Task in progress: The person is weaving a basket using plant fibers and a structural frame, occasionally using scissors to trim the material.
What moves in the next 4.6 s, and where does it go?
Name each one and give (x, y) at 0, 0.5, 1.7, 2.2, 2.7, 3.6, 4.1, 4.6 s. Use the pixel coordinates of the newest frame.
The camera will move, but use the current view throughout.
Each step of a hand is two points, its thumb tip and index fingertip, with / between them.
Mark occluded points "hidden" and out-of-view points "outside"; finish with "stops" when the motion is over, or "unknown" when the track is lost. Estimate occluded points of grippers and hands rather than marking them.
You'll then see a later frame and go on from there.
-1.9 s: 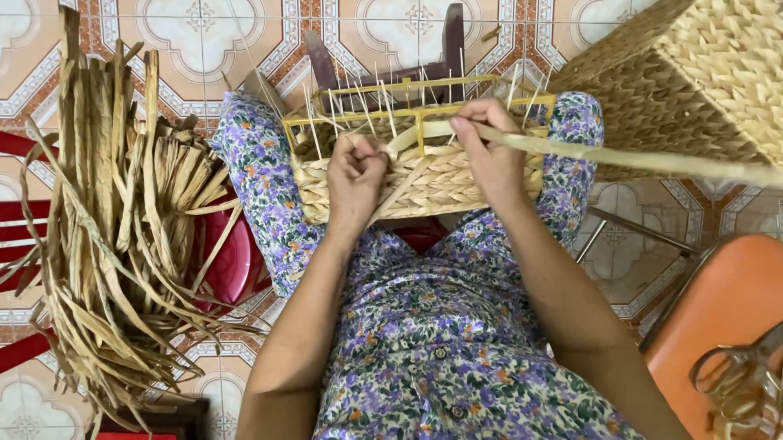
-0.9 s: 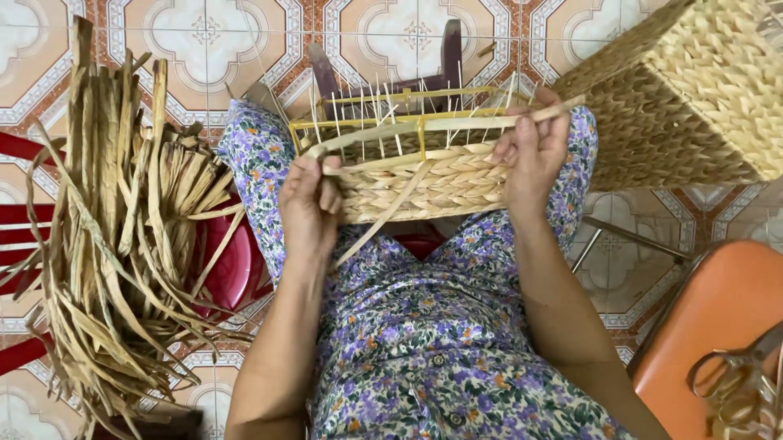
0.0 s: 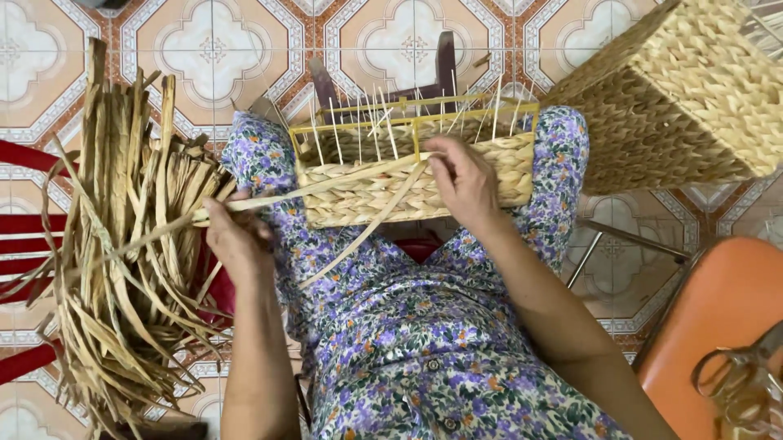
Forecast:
long dried fiber strip: (251, 204) (277, 214) (282, 266) (341, 219) (243, 204) (256, 259) (223, 220) (196, 265)
short dried fiber strip: (369, 227) (406, 194) (414, 89) (276, 181) (231, 189) hidden hidden hidden
left hand: (210, 198)/(244, 194) (398, 219)/(373, 181) (408, 165)/(406, 157) (346, 182)/(339, 174) (344, 193)/(334, 178) (387, 195)/(385, 171) (328, 189)/(313, 168) (337, 183)/(331, 164)
right hand: (435, 154)/(434, 143) (428, 154)/(430, 147) (419, 148)/(414, 141) (407, 150)/(404, 143) (383, 178)/(381, 163) (396, 153)/(382, 148) (386, 151)/(388, 142) (369, 170)/(367, 159)

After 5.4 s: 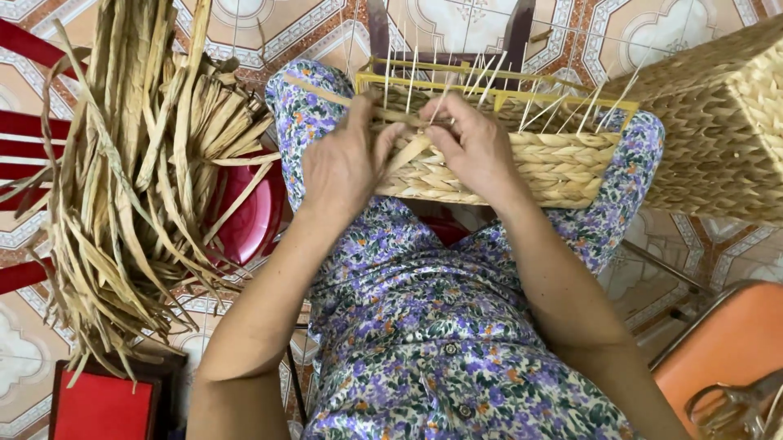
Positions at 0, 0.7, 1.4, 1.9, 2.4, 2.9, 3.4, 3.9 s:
long dried fiber strip: (398, 159) (357, 191) (357, 191) (357, 191) (357, 191) (414, 153) (402, 179) (426, 156)
wide dried fiber strip: hidden (146, 105) (426, 96) (345, 135) (222, 136) (275, 184) (258, 178) (259, 177)
short dried fiber strip: (336, 98) (368, 131) (368, 131) (351, 133) (334, 135) (317, 137) (318, 135) (320, 121)
left hand: (403, 127)/(381, 100) (193, 122)/(167, 117) (232, 94)/(231, 91) (198, 162)/(207, 143) (370, 156)/(372, 109) (432, 136)/(433, 113) (432, 141)/(431, 120) (432, 150)/(424, 127)
right hand: (435, 120)/(429, 113) (487, 123)/(480, 112) (510, 129)/(519, 68) (548, 112)/(543, 111) (445, 142)/(444, 136) (451, 125)/(451, 112) (454, 154)/(458, 153) (443, 105)/(450, 107)

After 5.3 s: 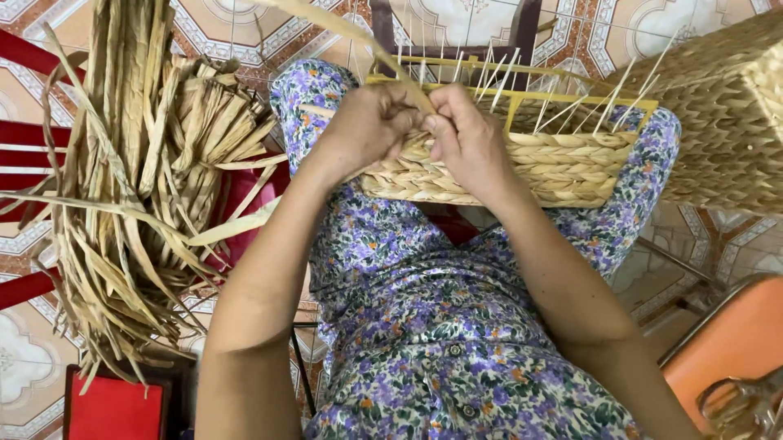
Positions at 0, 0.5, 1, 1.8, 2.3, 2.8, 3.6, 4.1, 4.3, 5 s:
long dried fiber strip: (349, 31) (266, 150) (250, 110) (234, 103) (237, 132) (271, 131) (241, 173) (318, 153) (257, 111) (349, 47)
wide dried fiber strip: (226, 230) (235, 235) (226, 253) (227, 41) (316, 8) (236, 20) (192, 227) (337, 151) (241, 188) (216, 272)
short dried fiber strip: (321, 111) hidden hidden (382, 66) (405, 53) (391, 50) (361, 89) (341, 114) (338, 110) (344, 144)
left hand: (415, 117)/(419, 115) (403, 124)/(395, 89) (394, 160)/(374, 124) (392, 128)/(381, 116) (388, 105)/(387, 106) (387, 125)/(390, 131) (375, 149)/(359, 125) (305, 168)/(295, 166) (227, 137)/(221, 135) (360, 125)/(363, 114)
right hand: (432, 116)/(434, 109) (422, 117)/(413, 112) (424, 111)/(427, 105) (406, 119)/(415, 114) (417, 111)/(421, 101) (412, 103)/(412, 98) (400, 106)/(406, 101) (379, 157)/(373, 119) (373, 135)/(374, 123) (389, 109)/(396, 97)

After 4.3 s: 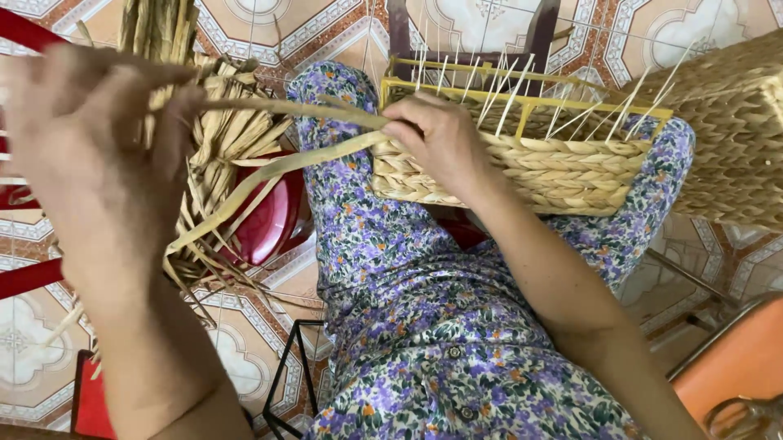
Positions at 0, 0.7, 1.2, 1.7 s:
long dried fiber strip: (269, 106) (361, 45) (405, 49) (485, 75)
wide dried fiber strip: (251, 183) (225, 265) (216, 277) (358, 175)
short dried fiber strip: (349, 108) (353, 141) (356, 164) (358, 140)
left hand: (240, 131)/(234, 130) (370, 123)/(373, 112) (382, 102)/(397, 94) (350, 100)/(361, 92)
right hand: (383, 134)/(384, 121) (400, 107)/(406, 95) (398, 129)/(391, 110) (526, 174)/(518, 160)

